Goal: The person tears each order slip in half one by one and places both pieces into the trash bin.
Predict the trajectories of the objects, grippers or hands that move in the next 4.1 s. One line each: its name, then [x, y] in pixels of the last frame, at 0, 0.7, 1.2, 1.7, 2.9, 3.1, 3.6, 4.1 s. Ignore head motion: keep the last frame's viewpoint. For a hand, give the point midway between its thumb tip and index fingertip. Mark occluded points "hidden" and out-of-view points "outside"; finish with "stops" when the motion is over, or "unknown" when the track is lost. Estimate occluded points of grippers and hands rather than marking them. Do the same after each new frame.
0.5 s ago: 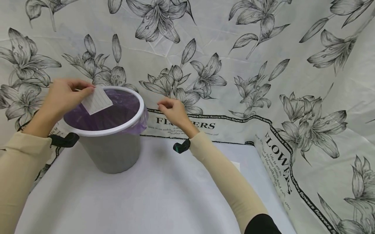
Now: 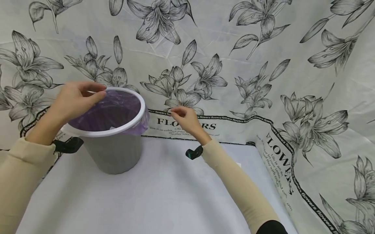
white order slip paper: [238, 166] [238, 166] [238, 166] [238, 166] [238, 166] [236, 176] [230, 177] [216, 178]
left hand: [114, 91] [153, 115] [176, 137] [182, 162] [188, 174] [189, 174] stops
right hand: [178, 113] [195, 135] [207, 157] [222, 162] [246, 171] [246, 172] [236, 171] [220, 172]

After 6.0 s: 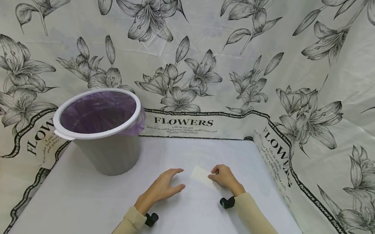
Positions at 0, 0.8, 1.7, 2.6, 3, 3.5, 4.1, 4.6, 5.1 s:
white order slip paper: [206, 178] [208, 183] [197, 180] [186, 184] [183, 185] [180, 185] [178, 186] stops
left hand: [190, 176] [190, 178] [190, 176] [188, 173] [187, 175] [184, 176] [182, 176] stops
right hand: [216, 174] [218, 177] [207, 173] [193, 174] [191, 176] [188, 176] [184, 176] stops

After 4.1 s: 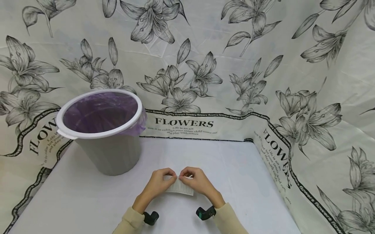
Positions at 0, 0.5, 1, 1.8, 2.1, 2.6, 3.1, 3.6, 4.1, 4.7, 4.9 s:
white order slip paper: [178, 187] [177, 187] [177, 188] [177, 188] [176, 188] [177, 185] [176, 185] [176, 185] [177, 184] [185, 183] [185, 182]
left hand: [182, 177] [181, 176] [182, 177] [182, 178] [181, 177] [179, 175] [176, 175] [176, 176] [173, 175] [171, 173] [170, 173]
right hand: [185, 177] [184, 177] [185, 178] [185, 179] [185, 179] [188, 176] [189, 176] [190, 176] [190, 176] [194, 175] [195, 174]

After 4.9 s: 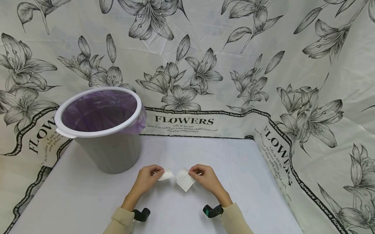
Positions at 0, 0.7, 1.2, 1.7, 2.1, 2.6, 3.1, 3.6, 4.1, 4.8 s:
white order slip paper: [185, 180] [187, 177] [187, 175] [188, 173] [190, 171] [188, 162] [185, 160] [180, 150] [173, 138] [152, 116]
torn half of white order slip: [166, 175] [164, 177] [164, 177] [161, 174] [159, 175] [157, 169] [153, 164] [147, 154] [145, 140] [119, 115]
left hand: [170, 171] [166, 169] [165, 169] [162, 167] [162, 166] [160, 163] [158, 156] [155, 143] [152, 131] [121, 106]
right hand: [195, 172] [198, 170] [198, 168] [199, 166] [199, 162] [196, 158] [190, 153] [185, 141] [176, 132] [157, 106]

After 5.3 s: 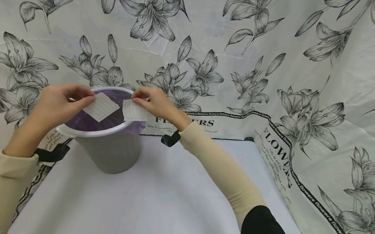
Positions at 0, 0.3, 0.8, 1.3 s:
white order slip paper: [135, 110] [128, 107] [124, 103] [125, 105]
torn half of white order slip: [101, 107] [94, 109] [92, 113] [94, 114]
left hand: [101, 99] [96, 99] [93, 102] [96, 105]
right hand: [139, 100] [133, 97] [131, 93] [130, 96]

